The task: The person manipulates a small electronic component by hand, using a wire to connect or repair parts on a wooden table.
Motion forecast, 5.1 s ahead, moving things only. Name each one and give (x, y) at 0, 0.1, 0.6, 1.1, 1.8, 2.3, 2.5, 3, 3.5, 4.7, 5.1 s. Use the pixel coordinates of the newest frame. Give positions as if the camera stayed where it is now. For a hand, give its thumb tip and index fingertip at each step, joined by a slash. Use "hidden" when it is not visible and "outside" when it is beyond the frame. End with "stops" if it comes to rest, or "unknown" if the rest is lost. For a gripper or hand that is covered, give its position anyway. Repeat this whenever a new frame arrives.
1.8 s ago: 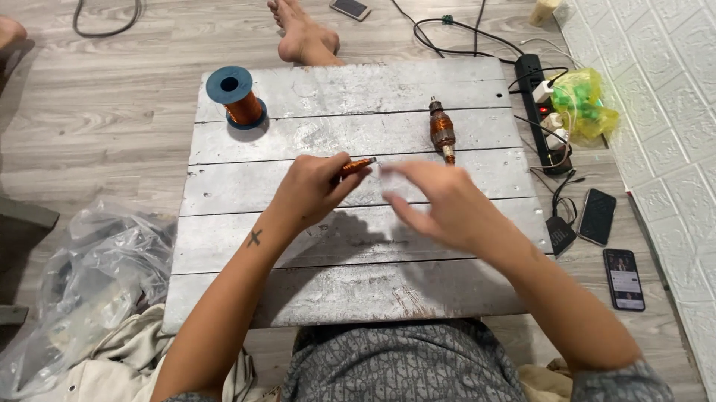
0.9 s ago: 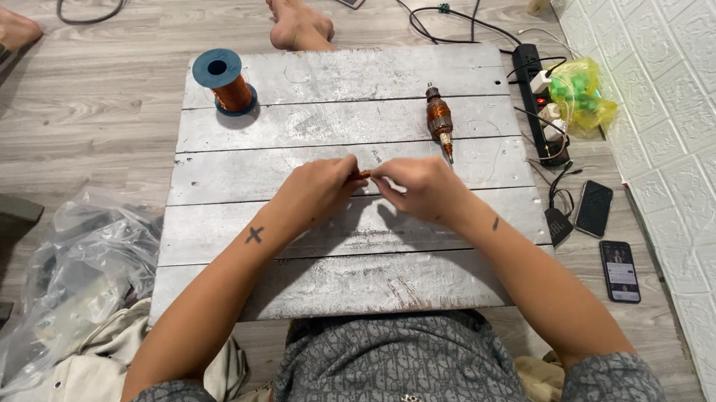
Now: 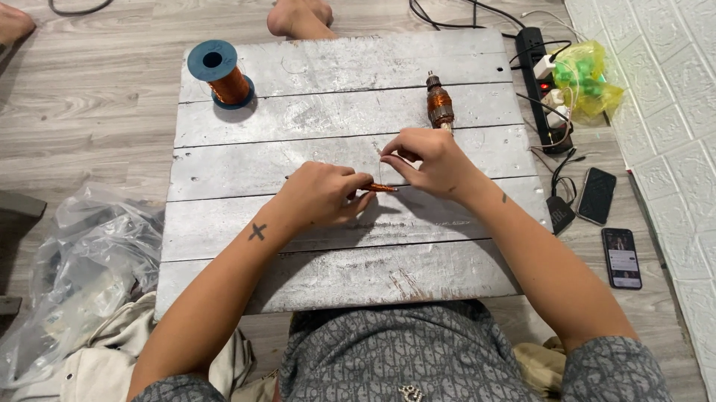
thin rod wound with copper wire: (352, 185) (350, 177) (355, 180) (343, 155) (341, 157) (345, 163) (338, 154) (348, 175) (353, 187) (333, 145) (328, 143)
left hand: (368, 195)/(369, 186) (366, 185)/(367, 179) (369, 181)/(372, 177) (358, 157)/(358, 156) (355, 159)/(356, 157) (353, 168)/(352, 165) (354, 154)/(352, 156) (359, 180)/(357, 179) (367, 188)/(366, 192) (345, 145)/(340, 157) (342, 140)/(334, 162)
right hand: (383, 158)/(381, 157) (384, 163)/(380, 162) (383, 160)/(385, 162) (378, 170)/(377, 168) (374, 176)/(370, 175) (373, 173)/(369, 171) (374, 168)/(371, 167) (379, 167)/(376, 165) (375, 162)/(373, 161) (361, 168)/(357, 160) (367, 163)/(361, 161)

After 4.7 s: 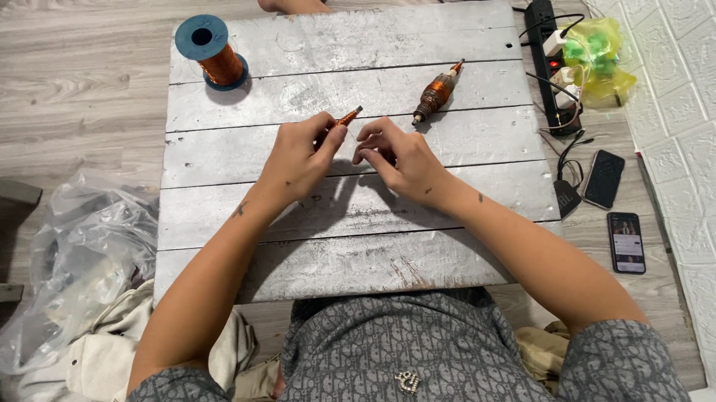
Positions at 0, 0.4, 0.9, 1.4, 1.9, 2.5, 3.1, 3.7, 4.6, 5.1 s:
thin rod wound with copper wire: (331, 128) (326, 126) (347, 181) (337, 158) (340, 141) (352, 153) (350, 147) (342, 145) (352, 177) (345, 147)
left hand: (344, 128)/(339, 141) (340, 124)/(332, 147) (368, 176)/(357, 196) (352, 162)/(351, 158) (353, 146)/(344, 140) (364, 157)/(361, 144) (358, 151)/(355, 145) (361, 144)/(356, 143) (359, 183)/(359, 177) (360, 151)/(357, 145)
right hand: (361, 154)/(357, 144) (368, 148)/(361, 146) (372, 160)/(370, 161) (369, 169)/(359, 169) (374, 153)/(369, 152) (378, 140)/(375, 138) (380, 159)/(375, 156) (380, 158)/(380, 164) (377, 165)/(375, 165) (377, 154)/(378, 152)

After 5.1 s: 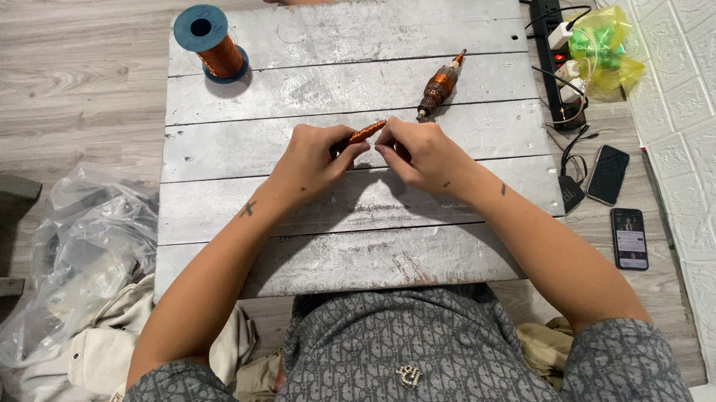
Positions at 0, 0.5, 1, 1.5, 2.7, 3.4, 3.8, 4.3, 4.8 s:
thin rod wound with copper wire: (347, 142) (344, 137) (359, 182) (345, 144) (258, 93) (217, 78) (195, 69) (216, 73) (340, 134)
left hand: (362, 146)/(360, 140) (363, 134)/(360, 137) (371, 186)/(368, 184) (361, 146)/(356, 145) (244, 57)/(266, 79) (191, 42)/(221, 65) (170, 35)/(199, 61) (204, 44)/(231, 64) (361, 132)/(364, 135)
right hand: (380, 149)/(380, 147) (384, 138)/(380, 144) (380, 154)/(379, 152) (374, 159)/(376, 157) (369, 153)/(353, 136) (363, 149)/(364, 144) (367, 142)/(378, 154) (366, 149)/(365, 111) (359, 159)/(356, 140)

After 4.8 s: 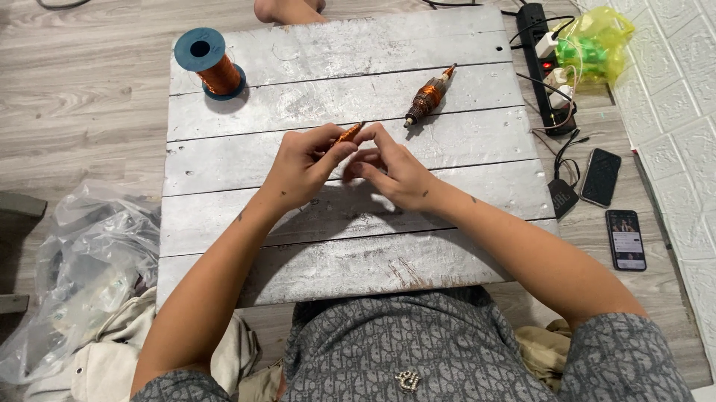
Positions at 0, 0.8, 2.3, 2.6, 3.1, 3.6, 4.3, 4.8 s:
thin rod wound with copper wire: (333, 144) (355, 176) (338, 150) (342, 172) (335, 192) (333, 172) (335, 190) (337, 160)
left hand: (354, 142)/(357, 145) (363, 178)/(360, 178) (354, 147)/(351, 161) (357, 175)/(347, 181) (361, 187)/(353, 203) (356, 171)/(351, 193) (363, 190)/(353, 208) (358, 155)/(344, 180)
right hand: (353, 168)/(350, 149) (384, 158)/(381, 158) (373, 159)/(372, 158) (372, 161)/(370, 159) (367, 164)/(367, 163) (370, 164)/(371, 164) stops

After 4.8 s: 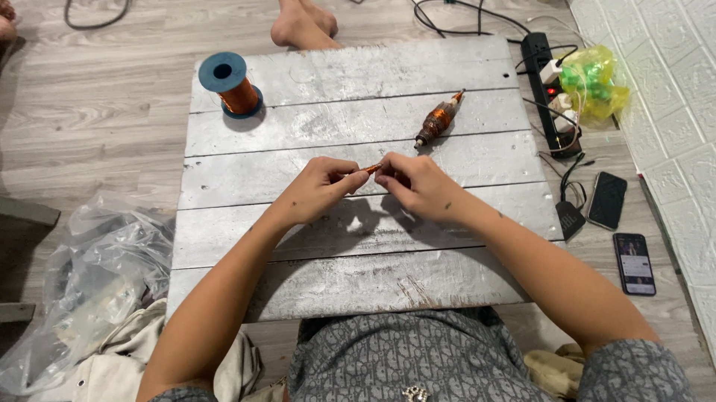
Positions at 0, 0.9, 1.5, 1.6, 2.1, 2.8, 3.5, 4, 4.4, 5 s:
thin rod wound with copper wire: (347, 176) (353, 206) (353, 183) (354, 195) (352, 177) (355, 213) (342, 171) (281, 154) (262, 144) (254, 144)
left hand: (367, 172)/(353, 195) (379, 205)/(365, 226) (374, 178)/(352, 206) (381, 195)/(353, 218) (366, 177)/(353, 183) (387, 213)/(374, 224) (368, 163)/(365, 178) (287, 111)/(295, 131) (259, 94)/(267, 119) (265, 100)/(265, 126)
right hand: (382, 184)/(379, 182) (386, 185)/(384, 183) (386, 185)/(384, 183) (387, 183)/(388, 183) (385, 188)/(385, 186) (391, 188)/(392, 189) (384, 189)/(372, 171) (388, 174)/(376, 161) (393, 169)/(385, 176) (392, 183)/(388, 166)

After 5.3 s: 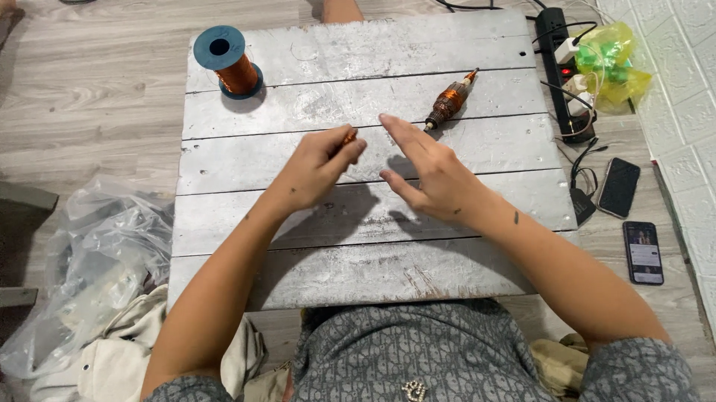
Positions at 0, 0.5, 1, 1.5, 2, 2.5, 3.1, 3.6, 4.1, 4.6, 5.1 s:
thin rod wound with copper wire: (339, 146) (350, 171) (342, 154) (339, 141) (349, 159) (350, 161) (353, 174) (359, 189) (347, 156) (354, 163) (349, 175)
left hand: (360, 138)/(354, 162) (378, 169)/(370, 181) (361, 155)/(355, 147) (355, 138)/(351, 138) (368, 161)/(368, 166) (363, 159)/(362, 166) (368, 180)/(359, 182) (377, 182)/(372, 192) (363, 153)/(363, 161) (369, 162)/(362, 170) (372, 179)/(361, 184)
right hand: (383, 174)/(378, 120) (377, 178)/(373, 179) (388, 158)/(386, 162) (388, 149)/(384, 155) (387, 150)/(386, 154) (385, 170)/(387, 170) (383, 165)/(382, 166) (385, 159)/(385, 158) (388, 159)/(386, 160) (387, 165)/(387, 165) (383, 164)/(382, 162)

